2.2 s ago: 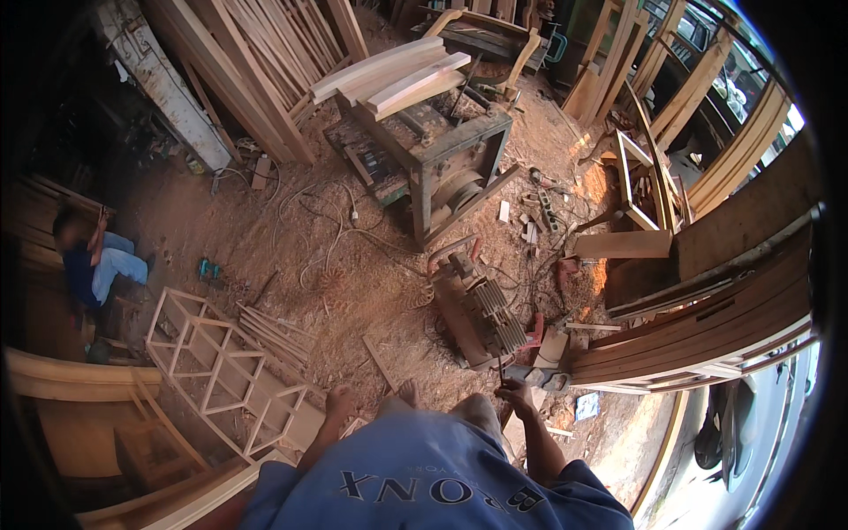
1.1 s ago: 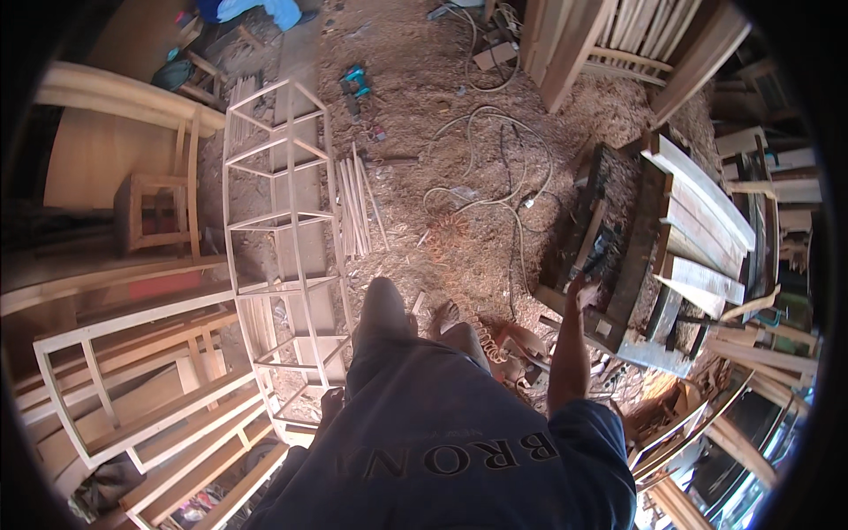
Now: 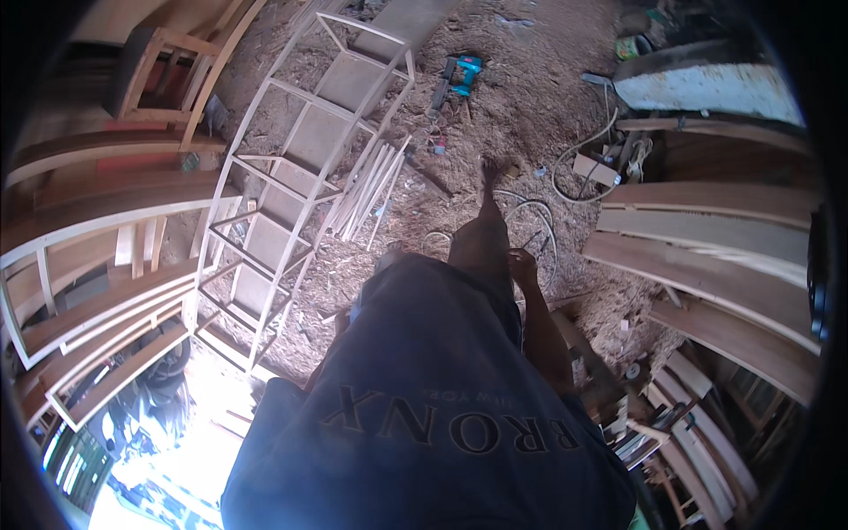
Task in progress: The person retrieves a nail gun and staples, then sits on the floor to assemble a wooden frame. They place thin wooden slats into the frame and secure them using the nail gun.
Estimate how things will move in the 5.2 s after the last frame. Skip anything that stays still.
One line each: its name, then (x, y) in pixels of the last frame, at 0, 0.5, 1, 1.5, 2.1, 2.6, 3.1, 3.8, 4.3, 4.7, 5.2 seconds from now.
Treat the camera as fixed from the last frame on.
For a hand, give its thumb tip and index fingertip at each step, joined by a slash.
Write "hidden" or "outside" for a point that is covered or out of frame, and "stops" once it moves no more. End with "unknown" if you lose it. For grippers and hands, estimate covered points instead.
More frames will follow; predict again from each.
teal nail gun: (462, 77) (462, 77) (462, 77) (462, 77) (462, 77) (462, 77) (462, 77) (462, 77) (462, 77) (463, 76) (454, 60)
silver staple strip: hidden hidden hidden hidden (386, 202) (388, 207) (406, 179) (399, 176) (392, 174) (383, 116) (348, 131)
left hand: (357, 304)/(360, 304) (414, 262)/(411, 264) (401, 231)/(400, 231) (394, 213)/(385, 205) (388, 208)/(378, 203) (393, 210)/(385, 208) (413, 179)/(408, 180) (404, 188)/(403, 196) (394, 169)/(390, 172) (389, 119)/(384, 114) (341, 124)/(340, 119)
right hand: (508, 253)/(510, 248) (574, 163)/(574, 166) (490, 119)/(491, 119) (411, 141)/(407, 140) (411, 147)/(407, 144) (408, 153)/(403, 151) (406, 170)/(405, 171) (428, 44)/(428, 44) (442, 76)/(444, 72) (463, 72)/(472, 72) (452, 55)/(447, 47)

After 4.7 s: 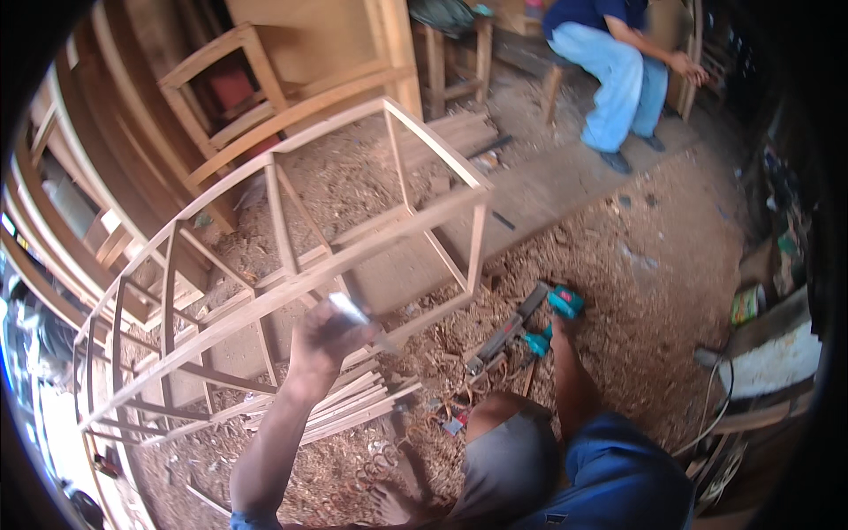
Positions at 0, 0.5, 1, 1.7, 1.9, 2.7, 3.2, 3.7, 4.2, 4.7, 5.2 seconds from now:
teal nail gun: (546, 319) (558, 275) (404, 314) (370, 345) (376, 341) (378, 340) (401, 342) (462, 331) (496, 326) (590, 308) (551, 358)
silver staple strip: (355, 315) (227, 286) (242, 306) (320, 310) (326, 314) (337, 315) (349, 330) (399, 318) hidden hidden hidden
left hand: (364, 330)/(361, 312) (207, 251)/(218, 240) (228, 283)/(241, 273) (309, 284)/(298, 274) (311, 285)/(301, 283) (331, 288)/(319, 280) (347, 291)/(346, 293) (241, 433)/(261, 424) (305, 329)/(331, 334) (355, 421)/(353, 416) (396, 398)/(399, 383)
right hand: (549, 313)/(560, 318) (560, 260)/(556, 244) (404, 324)/(397, 255) (365, 357)/(354, 306) (371, 353)/(362, 307) (367, 353)/(360, 305) (394, 349)/(378, 313) (465, 330)/(443, 305) (499, 343)/(473, 296) (598, 303)/(587, 282) (571, 393)/(569, 388)

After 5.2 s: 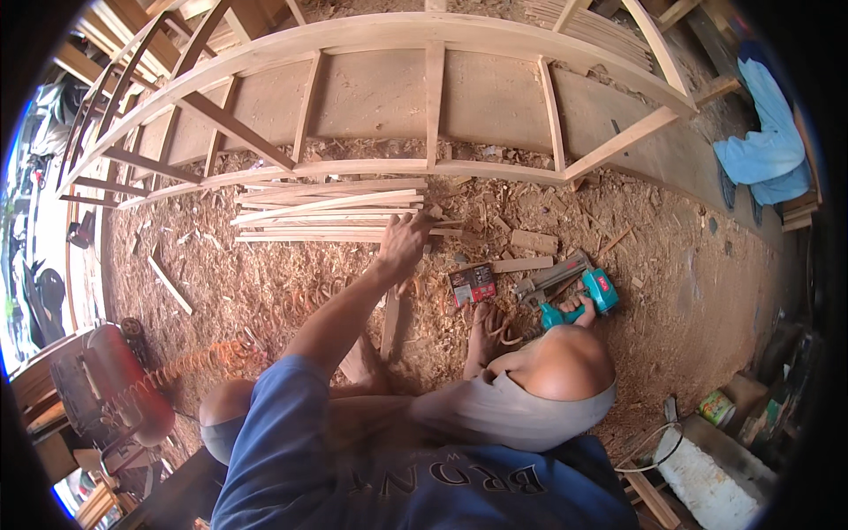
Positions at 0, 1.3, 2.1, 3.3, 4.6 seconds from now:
teal nail gun: (575, 293) (575, 300) (575, 300) (575, 300) (591, 196)
thin wooden slat: (351, 232) (517, 224) (547, 129) (551, 112) (552, 107)
left hand: (423, 234)/(433, 220) (506, 287)/(512, 278) (558, 166)/(544, 154) (566, 151)/(550, 148) (572, 152)/(559, 152)
right hand: (571, 339)/(571, 332) (607, 309)/(608, 295) (558, 218)/(560, 208) (587, 321)/(596, 324) (580, 201)/(584, 215)

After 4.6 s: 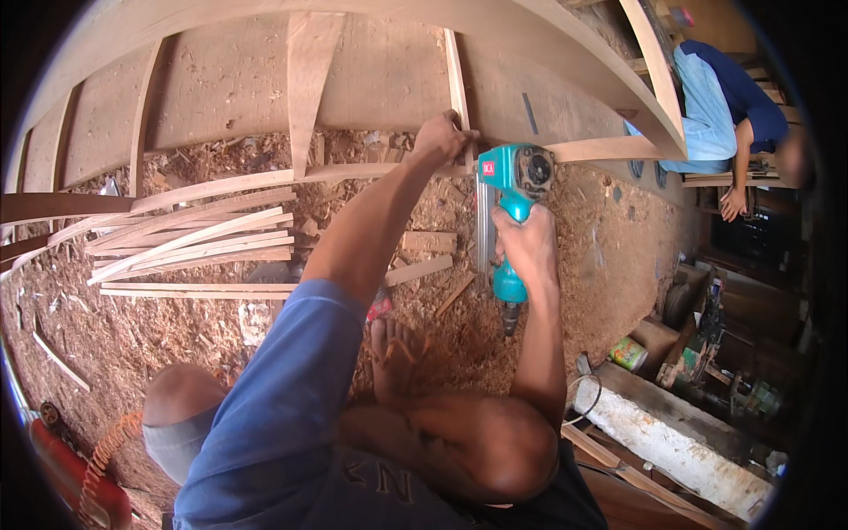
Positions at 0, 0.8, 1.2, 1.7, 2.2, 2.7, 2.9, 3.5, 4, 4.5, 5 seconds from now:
teal nail gun: (509, 205) (505, 202) (513, 213) (522, 286) (512, 301) (547, 317) (529, 317) (490, 328) (502, 329) stops
thin wooden slat: (196, 294) (196, 294) (196, 294) (196, 294) (189, 294) (305, 374) (338, 354) (249, 311) (210, 325) (200, 342) (212, 330)
short flat wood block: (419, 270) (419, 270) (419, 270) (419, 270) (419, 270) (419, 270) (419, 270) (419, 270) (419, 270) (419, 270) (475, 264)
left hand: (476, 134)/(457, 131) (477, 134)/(458, 129) (479, 135)/(457, 129) (377, 222)/(369, 214) (241, 282)/(258, 265) (322, 363)/(354, 342) (383, 367)/(416, 347) (288, 307)/(292, 295) (242, 319)/(239, 301) (248, 343)/(252, 332) (259, 328)/(262, 316)
right hand: (495, 212)/(499, 227) (490, 205)/(496, 219) (497, 215)/(500, 232) (505, 279)/(504, 293) (496, 286)/(497, 296) (530, 293)/(525, 303) (518, 296)/(511, 305) (494, 306)/(503, 304) (440, 123)/(439, 105) (444, 266)/(435, 255) (500, 287)/(502, 277)

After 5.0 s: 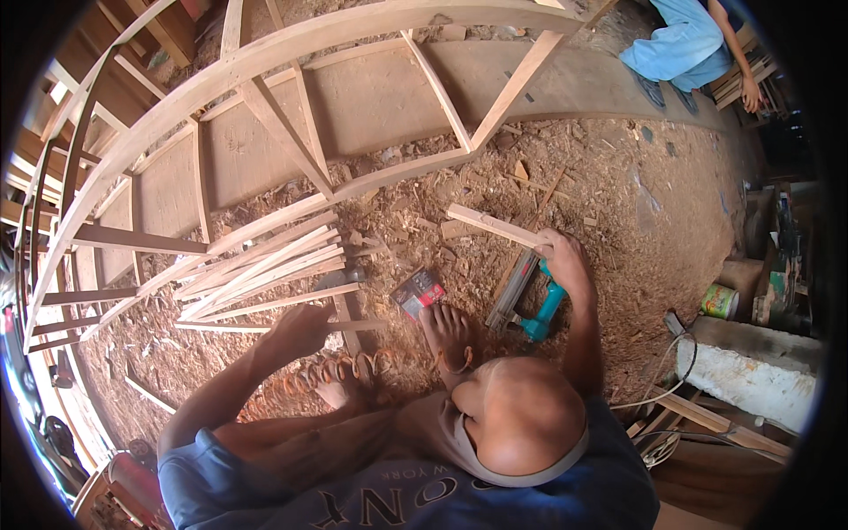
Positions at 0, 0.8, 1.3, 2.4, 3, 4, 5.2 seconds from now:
thin wooden slat: (281, 329) (285, 331) (383, 299) (436, 99) (435, 94) (430, 92) (428, 88)
short flat wood block: (501, 228) (448, 123) (457, 134) stops
left hand: (326, 329)/(328, 320) (327, 333)/(330, 320) (403, 304)/(412, 295) (431, 134)/(413, 123) (438, 130)/(428, 129) (442, 130)/(428, 130) (446, 128)/(432, 132)
right hand: (542, 248)/(541, 239) (452, 151)/(472, 141) (462, 283)/(449, 263) (449, 170)/(443, 171) (455, 168)/(456, 166) (455, 179)/(450, 176) (511, 276)/(506, 270)

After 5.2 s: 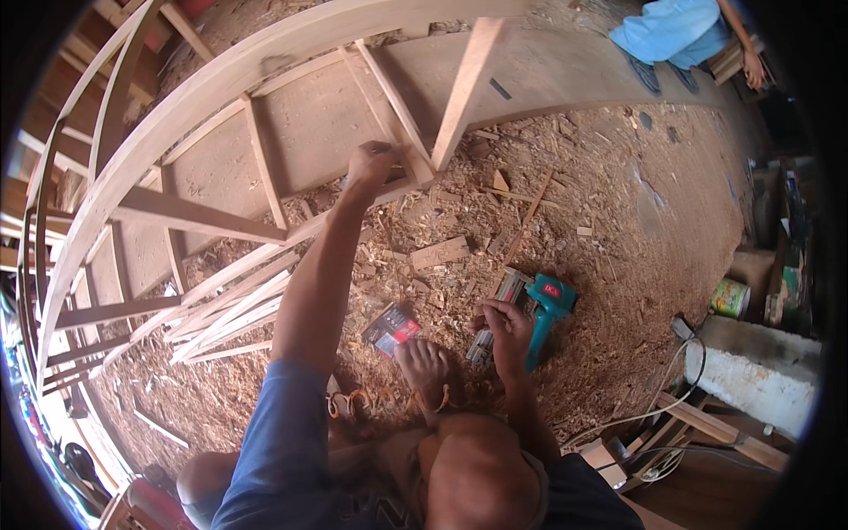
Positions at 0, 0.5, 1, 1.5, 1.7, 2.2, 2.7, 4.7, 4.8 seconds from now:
teal nail gun: (538, 311) (538, 311) (532, 315) (546, 304) (489, 231) (435, 186) (436, 185) (527, 348) (523, 346)
short flat wood block: (415, 159) (415, 159) (415, 159) (415, 159) (415, 159) hidden hidden (437, 195) (423, 191)
left hand: (406, 146)/(393, 150) (404, 146)/(391, 150) (405, 145)/(399, 152) (410, 148)/(405, 150) (412, 148)/(408, 150) (420, 145)/(413, 151) (423, 146)/(410, 151) (464, 235)/(481, 235) (434, 221)/(455, 227)
right hand: (490, 309)/(485, 302) (516, 324)/(512, 317) (542, 325)/(548, 318) (539, 306)/(543, 302) (483, 243)/(494, 253) (438, 198)/(447, 207) (437, 195)/(445, 205) (518, 349)/(520, 360) (514, 347)/(517, 360)

